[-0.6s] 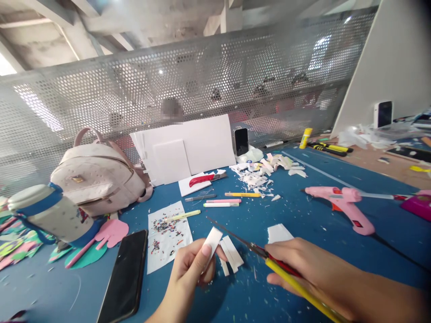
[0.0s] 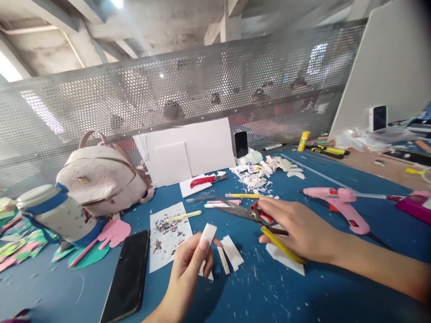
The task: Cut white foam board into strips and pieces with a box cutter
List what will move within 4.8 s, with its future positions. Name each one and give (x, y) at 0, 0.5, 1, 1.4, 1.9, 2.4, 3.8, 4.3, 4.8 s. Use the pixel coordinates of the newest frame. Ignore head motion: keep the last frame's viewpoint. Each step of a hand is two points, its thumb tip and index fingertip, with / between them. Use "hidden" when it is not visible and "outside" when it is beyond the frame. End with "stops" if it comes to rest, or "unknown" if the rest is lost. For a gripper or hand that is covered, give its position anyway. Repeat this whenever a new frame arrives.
red and yellow scissors: (255, 216) (250, 216) (199, 191) (170, 190) (173, 189) stops
wide white foam strip: (207, 240) (209, 244) (243, 294) (247, 301) (251, 311) (256, 320) hidden hidden hidden
left hand: (205, 237)/(221, 248) (208, 245)/(224, 252) (242, 306)/(255, 293) (250, 320)/(256, 302) (254, 314)/(259, 304) (251, 317)/(258, 303) outside outside outside/(268, 322)
right hand: (255, 232)/(265, 224) (249, 227)/(261, 216) (205, 195)/(207, 187) (175, 190)/(174, 184) (211, 211)/(202, 209) (228, 223)/(222, 222) (224, 260)/(219, 264) (225, 247)/(219, 250) (247, 173)/(245, 174)

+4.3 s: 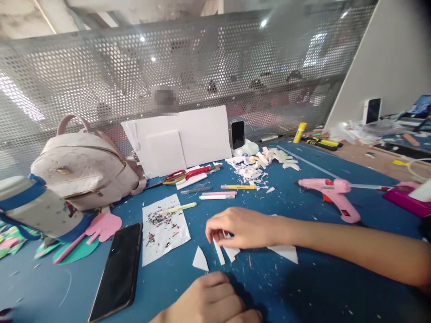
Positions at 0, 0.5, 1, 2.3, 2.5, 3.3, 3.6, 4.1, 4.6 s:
wide white foam strip: hidden hidden hidden (211, 255) (214, 253) (224, 246) (222, 246) (229, 244) (229, 244)
narrow white foam strip: (230, 255) (230, 255) (230, 255) (230, 255) hidden hidden hidden (240, 241) (237, 243)
white foam strip: (235, 251) (235, 251) (235, 251) (232, 246) (231, 246) hidden hidden (246, 240) (246, 240)
left hand: (256, 322)/(262, 314) outside/(264, 313) outside/(265, 312) (197, 266)/(201, 231) (201, 265)/(204, 229) (200, 260)/(203, 228) (198, 264)/(201, 231) (212, 265)/(209, 225) (209, 261)/(203, 222)
right hand: (221, 239)/(214, 242) (243, 164)/(242, 164) (244, 162)/(243, 164) (212, 253)/(204, 236) (227, 269)/(210, 236) (224, 272)/(207, 235) (226, 274)/(205, 231) (248, 265)/(224, 227) (244, 268)/(222, 230)

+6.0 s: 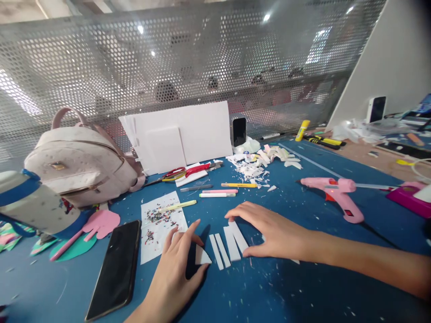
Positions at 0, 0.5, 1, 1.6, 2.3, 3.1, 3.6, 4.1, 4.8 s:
wide white foam strip: (232, 243) (225, 247) (227, 247) (223, 248) (226, 245) stops
left hand: (198, 258)/(200, 224) (199, 258)/(197, 223) (198, 261)/(199, 225) (209, 276)/(221, 245) (218, 277)/(223, 252) (205, 262)/(204, 228) (193, 260)/(204, 226) (197, 259)/(207, 229) (194, 255)/(207, 248)
right hand: (243, 259)/(226, 223) (231, 265)/(214, 227) (229, 266)/(215, 231) (238, 271)/(219, 230) (230, 272)/(212, 234) (230, 263)/(212, 228) (241, 258)/(218, 220) (233, 212)/(223, 197) (201, 169)/(200, 163)

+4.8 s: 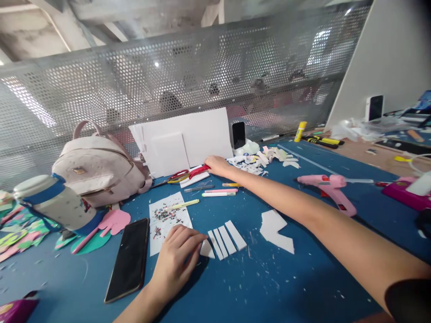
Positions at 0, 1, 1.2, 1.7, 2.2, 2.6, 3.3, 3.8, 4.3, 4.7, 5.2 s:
red box cutter: (201, 170) (273, 209) (279, 219) (280, 220) (270, 226) (273, 234) (273, 240) (291, 248) (308, 262) (316, 232) (321, 222)
left hand: (197, 245)/(209, 239) (241, 264)/(245, 260) (248, 263)/(252, 259) (233, 244)/(239, 240) (241, 253)/(242, 235) (239, 254)/(241, 234) (239, 256)/(239, 235) (237, 255)/(240, 236) (236, 255)/(241, 237) (228, 233)/(239, 227) (234, 209)/(233, 212)
right hand: (204, 171)/(203, 165) (254, 212)/(250, 209) (260, 221)/(253, 215) (264, 221)/(251, 217) (256, 229)/(241, 222) (256, 230)/(242, 227) (259, 235)/(243, 230) (275, 241)/(259, 240) (294, 253)/(273, 253) (293, 230)/(276, 222) (296, 216)/(281, 209)

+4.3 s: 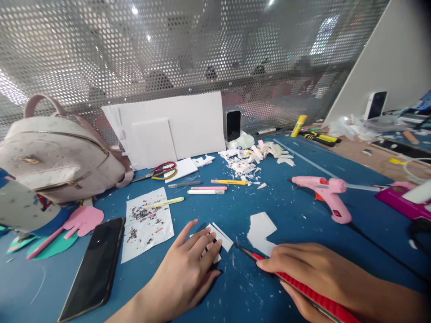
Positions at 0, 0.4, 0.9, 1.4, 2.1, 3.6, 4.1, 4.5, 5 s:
red box cutter: (300, 287) (314, 254) (320, 240) (313, 247) (226, 235) (255, 263) (258, 272) (264, 281) (275, 297)
thin white foam sliver: (224, 233) (224, 233) (230, 222) (239, 153) hidden hidden hidden hidden hidden
left hand: (218, 268)/(225, 245) (210, 242)/(223, 234) (220, 211)/(220, 215) (243, 171)/(246, 159) (192, 268)/(190, 228) (213, 278)/(218, 249) (204, 266)/(217, 248) (204, 271)/(219, 249) (203, 271)/(219, 249)
right hand: (284, 272)/(259, 272) (285, 246)/(266, 237) (290, 229)/(274, 220) (287, 239)/(268, 226) (227, 264)/(215, 230) (241, 257)/(231, 260) (246, 264)/(238, 271) (253, 272)/(247, 282) (268, 289)/(263, 303)

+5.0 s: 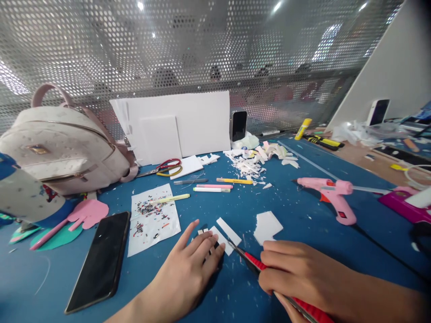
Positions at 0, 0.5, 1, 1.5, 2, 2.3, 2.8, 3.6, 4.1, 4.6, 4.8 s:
red box cutter: (286, 293) (283, 293) (325, 294) (301, 238) (295, 221) (313, 222) (310, 226) (225, 227) (224, 235) (226, 224) (232, 221)
wide white foam strip: (223, 241) (223, 241) (227, 246) (247, 238) (262, 237) (278, 232) (279, 235) (208, 248) (209, 246) (217, 242) (217, 242)
white foam strip: (229, 231) (229, 231) (229, 231) (229, 231) (229, 231) (229, 231) (229, 231) (229, 231) (219, 245) (227, 236) (230, 233)
thin white foam sliver: hidden hidden hidden hidden (248, 228) (233, 185) hidden hidden hidden hidden hidden
left hand: (212, 267)/(228, 246) (214, 265)/(228, 247) (226, 237)/(227, 241) (249, 243)/(244, 239) (266, 238)/(247, 231) (241, 183)/(235, 186) (244, 166)/(240, 156) (203, 256)/(196, 229) (207, 263)/(202, 224) (212, 263)/(204, 224) (211, 265)/(204, 224)
right hand: (279, 285)/(274, 298) (289, 294)/(287, 313) (316, 295)/(309, 301) (281, 253)/(275, 233) (270, 223)/(271, 216) (285, 217)/(285, 212) (284, 223)/(284, 218) (218, 242)/(211, 226) (221, 260)/(211, 232) (224, 256)/(213, 222) (238, 254)/(219, 222)

